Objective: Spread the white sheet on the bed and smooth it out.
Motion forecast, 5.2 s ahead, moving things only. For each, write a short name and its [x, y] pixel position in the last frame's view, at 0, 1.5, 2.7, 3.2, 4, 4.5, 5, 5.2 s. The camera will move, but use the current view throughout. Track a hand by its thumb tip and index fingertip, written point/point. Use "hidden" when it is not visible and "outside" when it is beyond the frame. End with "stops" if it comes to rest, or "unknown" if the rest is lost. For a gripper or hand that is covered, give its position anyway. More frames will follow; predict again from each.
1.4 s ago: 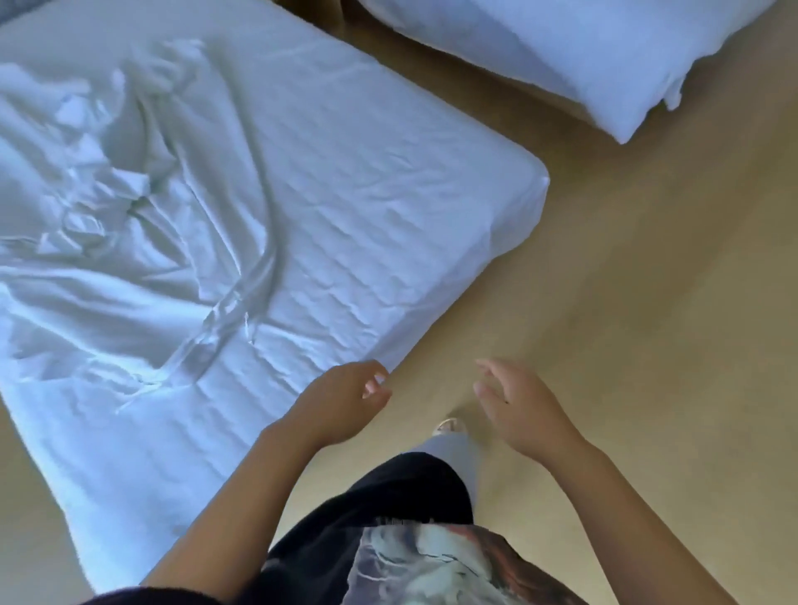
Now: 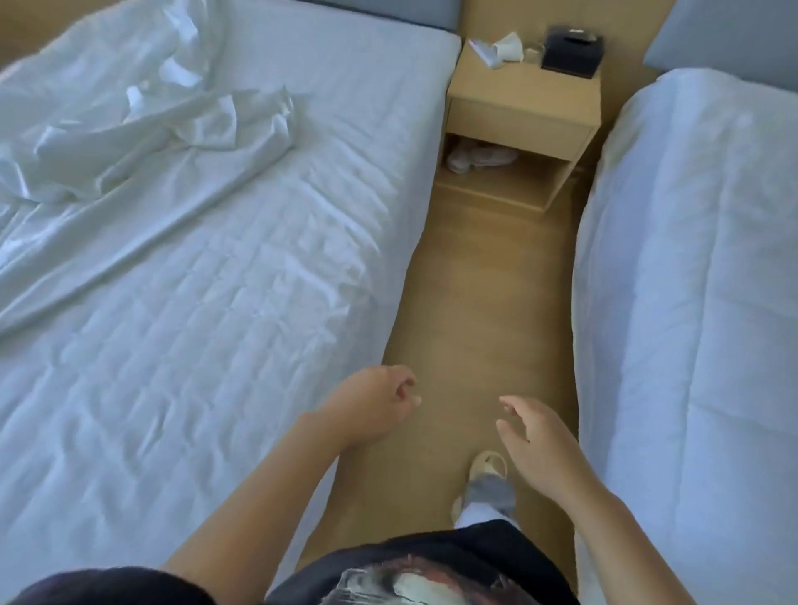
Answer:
white sheet: [125, 150] [135, 176] [172, 201] [178, 187] [179, 168] [179, 184] [144, 153] [137, 138]
left hand: [419, 389]/[415, 377] [273, 126]/[253, 118] [261, 164]/[261, 189] [262, 129]/[221, 130] [293, 118]/[297, 121] [262, 143]/[249, 161] [235, 50]/[214, 56] [227, 48]/[237, 45]
right hand: [495, 414]/[494, 388] [278, 93]/[263, 92] [246, 159]/[260, 157] [230, 124]/[241, 135] [249, 126]/[264, 140] [229, 122]/[231, 119] [202, 39]/[204, 37] [214, 28]/[218, 21]

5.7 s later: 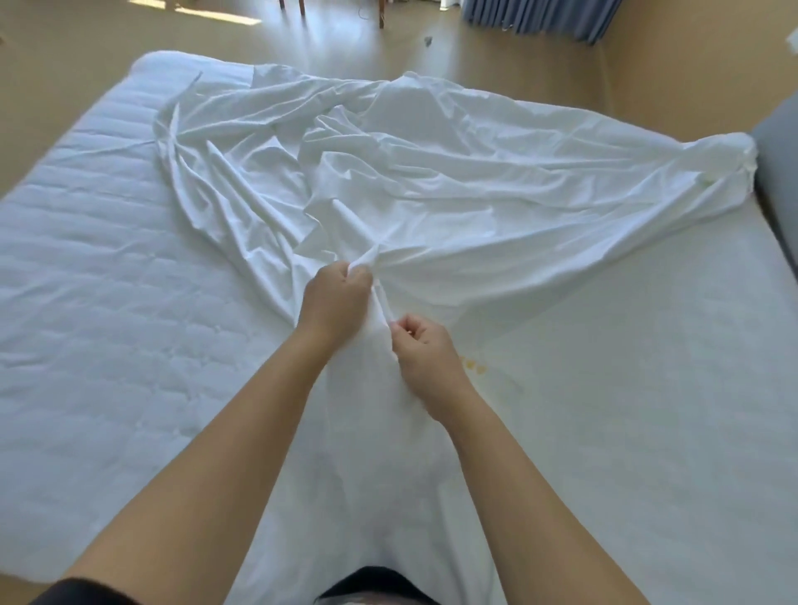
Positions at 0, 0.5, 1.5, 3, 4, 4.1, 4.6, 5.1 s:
white sheet: [399, 212] [429, 228] [417, 228] [420, 321] outside outside outside [709, 464]
left hand: [360, 266]/[359, 290] [419, 352]/[424, 359] [349, 339]/[356, 352] [471, 476]/[450, 485] outside outside outside [649, 554]/[633, 532]
right hand: [386, 320]/[396, 343] [453, 401]/[455, 394] [418, 323]/[418, 338] [460, 415]/[452, 411] outside outside outside [742, 597]/[728, 562]

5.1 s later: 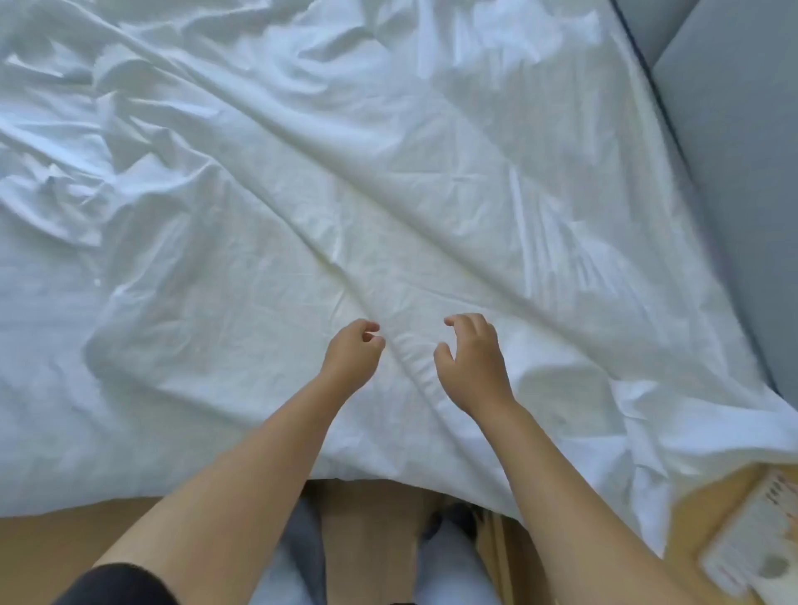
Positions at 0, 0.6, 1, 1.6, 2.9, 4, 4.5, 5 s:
white sheet: [399, 225] [165, 206] [129, 224] [138, 222] outside outside outside outside
left hand: [377, 335]/[377, 325] [118, 320]/[125, 313] [65, 330]/[82, 333] [41, 313]/[52, 306] outside outside outside outside
right hand: [445, 341]/[445, 317] [94, 299]/[115, 274] [114, 301]/[105, 296] [39, 299]/[84, 291] outside outside outside outside

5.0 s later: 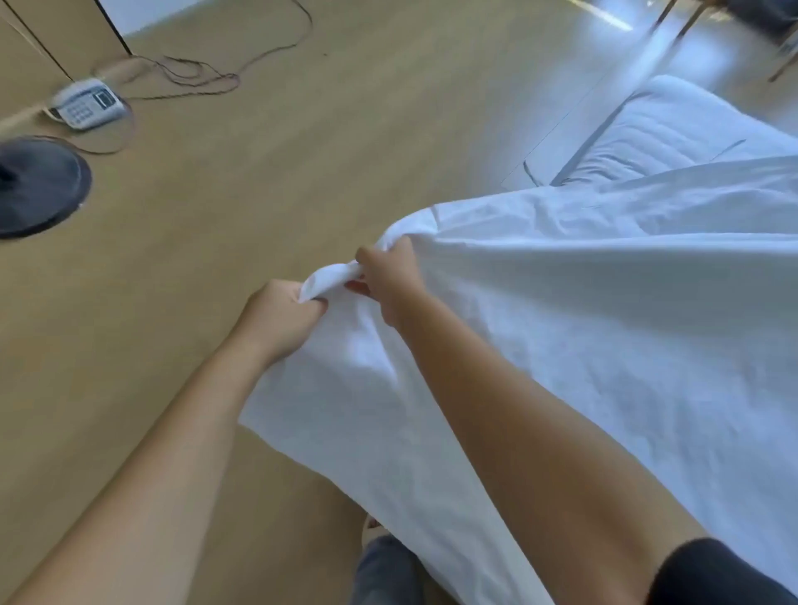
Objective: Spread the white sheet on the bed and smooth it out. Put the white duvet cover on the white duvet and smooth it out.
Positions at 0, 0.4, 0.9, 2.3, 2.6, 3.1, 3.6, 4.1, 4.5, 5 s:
white sheet: [611, 324] [621, 342] outside outside outside outside outside outside hidden hidden
left hand: [315, 301]/[311, 316] [408, 358]/[421, 324] [703, 542]/[724, 511] outside outside outside outside outside outside [99, 316]/[116, 310]
right hand: [357, 256]/[367, 249] [425, 301]/[425, 290] [749, 407]/[748, 395] outside outside outside outside outside outside [215, 253]/[210, 249]

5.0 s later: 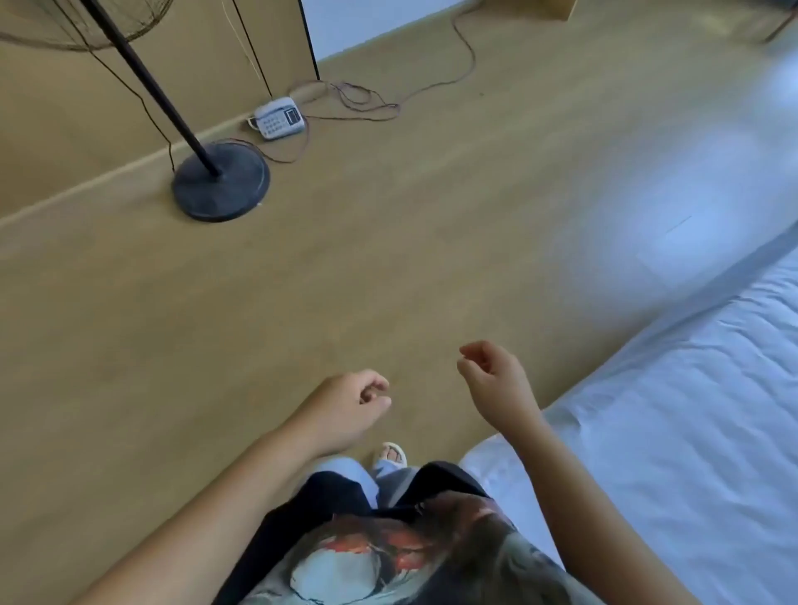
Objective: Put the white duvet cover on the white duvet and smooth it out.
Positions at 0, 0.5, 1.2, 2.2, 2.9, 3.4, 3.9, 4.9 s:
left hand: [387, 393]/[391, 386] [392, 72]/[395, 77] outside outside outside outside outside outside
right hand: [462, 357]/[455, 350] [476, 91]/[476, 93] outside outside outside outside outside outside

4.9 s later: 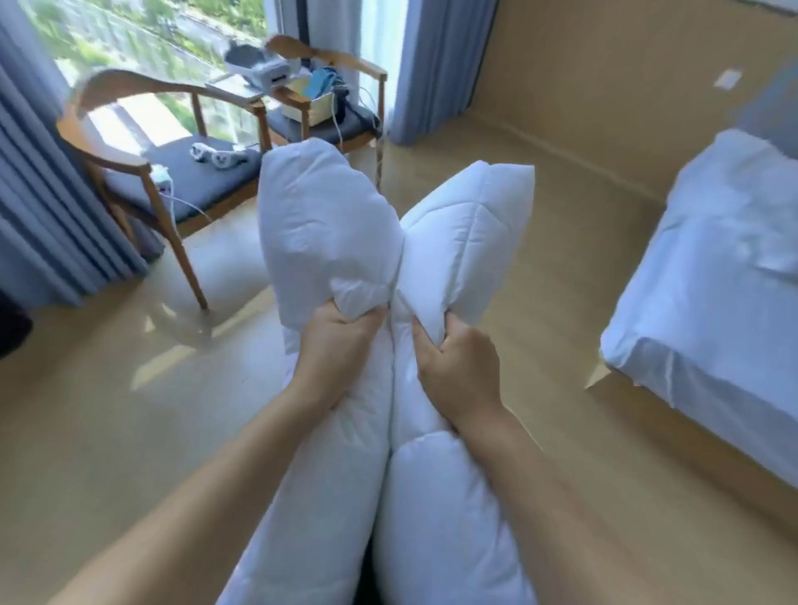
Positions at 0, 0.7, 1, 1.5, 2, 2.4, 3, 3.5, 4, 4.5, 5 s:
white quilted duvet: [393, 374] outside outside outside outside outside outside outside outside outside outside
left hand: [382, 301]/[385, 313] outside outside outside outside outside outside outside outside outside outside/[785, 231]
right hand: [413, 312]/[424, 329] outside outside outside outside outside outside outside outside outside outside

